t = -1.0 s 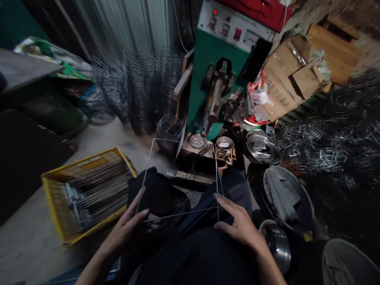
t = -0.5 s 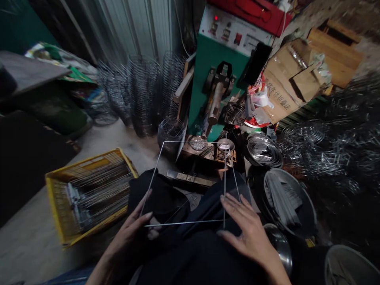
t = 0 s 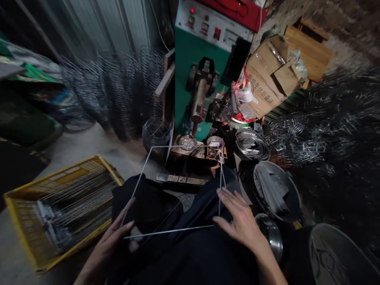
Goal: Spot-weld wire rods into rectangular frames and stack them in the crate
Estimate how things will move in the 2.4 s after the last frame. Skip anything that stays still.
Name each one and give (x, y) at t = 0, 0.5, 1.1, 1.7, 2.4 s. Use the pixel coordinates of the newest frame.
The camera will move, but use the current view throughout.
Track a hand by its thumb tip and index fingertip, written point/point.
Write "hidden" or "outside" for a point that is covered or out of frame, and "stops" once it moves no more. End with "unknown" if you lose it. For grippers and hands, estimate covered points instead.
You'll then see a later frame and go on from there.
rectangular wire frame: (183, 188) (188, 188) (197, 187) (194, 181) (190, 179)
straight wire rod: (220, 188) (216, 187) (196, 182) (194, 181) (195, 178)
left hand: (142, 225)/(135, 202) (151, 219)/(144, 199) (158, 219)/(152, 199) (157, 216)/(148, 198) (154, 216)/(145, 197)
right hand: (217, 218)/(216, 194) (214, 219)/(212, 195) (195, 226)/(191, 200) (194, 227)/(189, 199) (197, 226)/(190, 196)

